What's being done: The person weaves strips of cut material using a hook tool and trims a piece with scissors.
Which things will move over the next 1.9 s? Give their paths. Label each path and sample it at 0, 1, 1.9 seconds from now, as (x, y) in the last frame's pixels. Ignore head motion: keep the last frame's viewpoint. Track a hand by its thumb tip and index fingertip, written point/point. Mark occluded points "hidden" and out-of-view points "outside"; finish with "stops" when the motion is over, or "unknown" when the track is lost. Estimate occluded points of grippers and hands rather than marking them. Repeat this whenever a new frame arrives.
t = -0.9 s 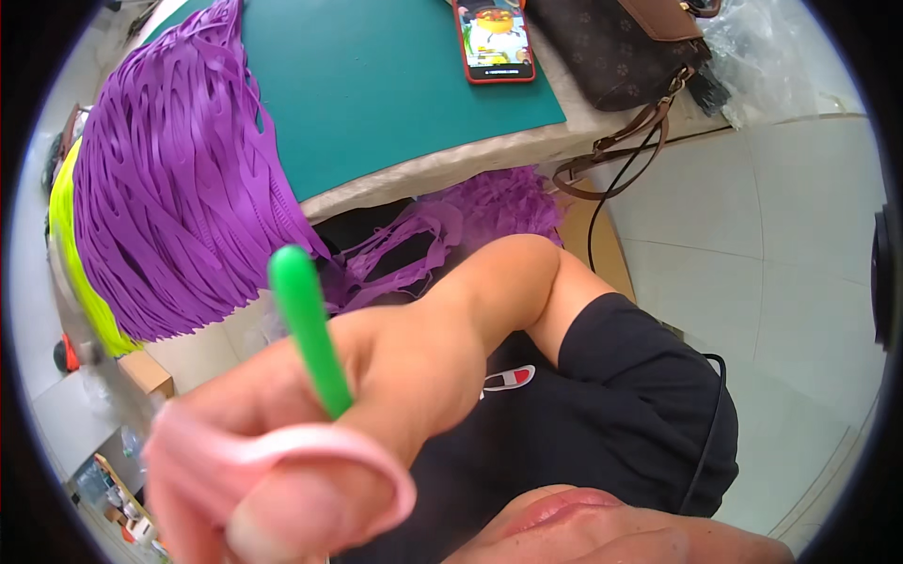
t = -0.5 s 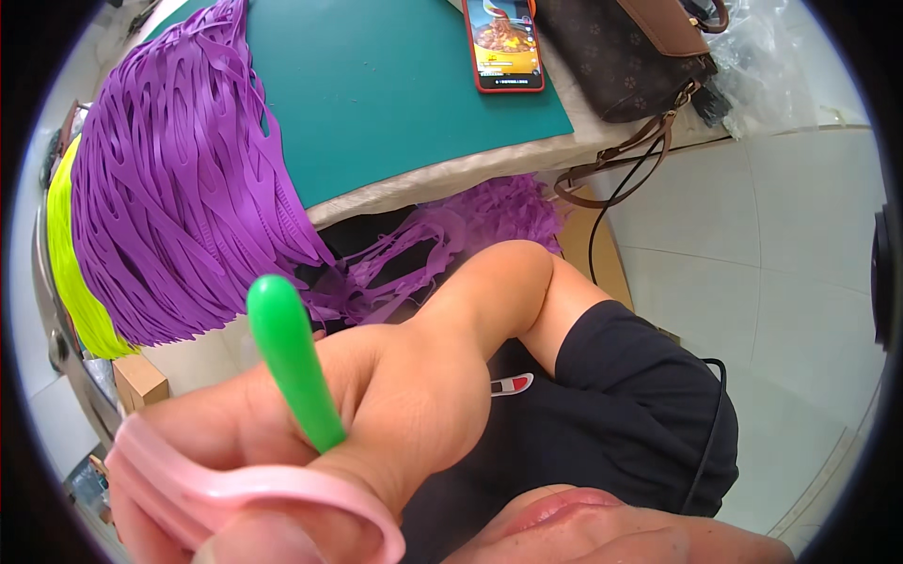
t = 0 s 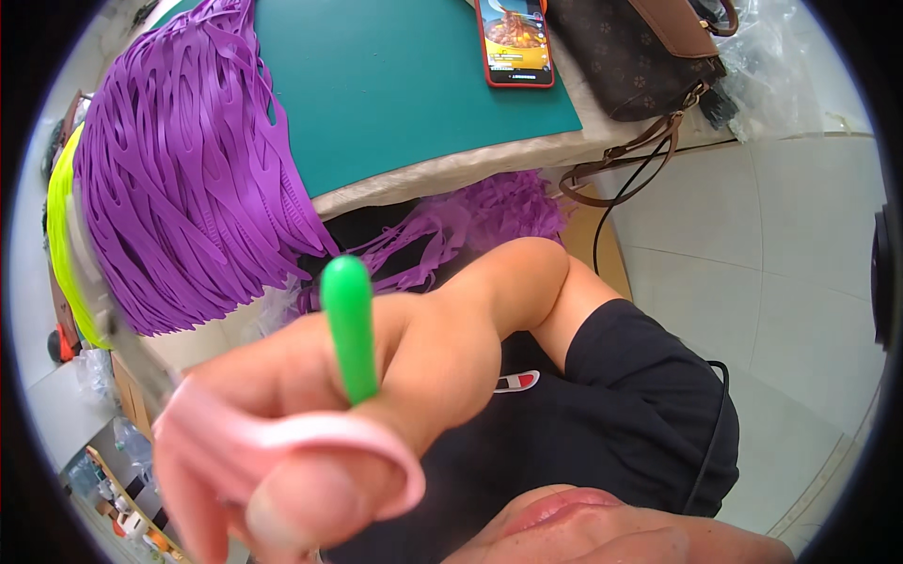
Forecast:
pink-handled scissors: (190, 416) (441, 290) (447, 305)
green-handled hook tool: (351, 333) (480, 295) (489, 289)
purple rubber strap piece: hidden (367, 273) (372, 296)
left hand: (343, 399)/(342, 386) (380, 284)/(353, 244) (398, 311)/(355, 252)
right hand: (268, 531)/(235, 533) (454, 303)/(437, 283) (459, 324)/(444, 308)

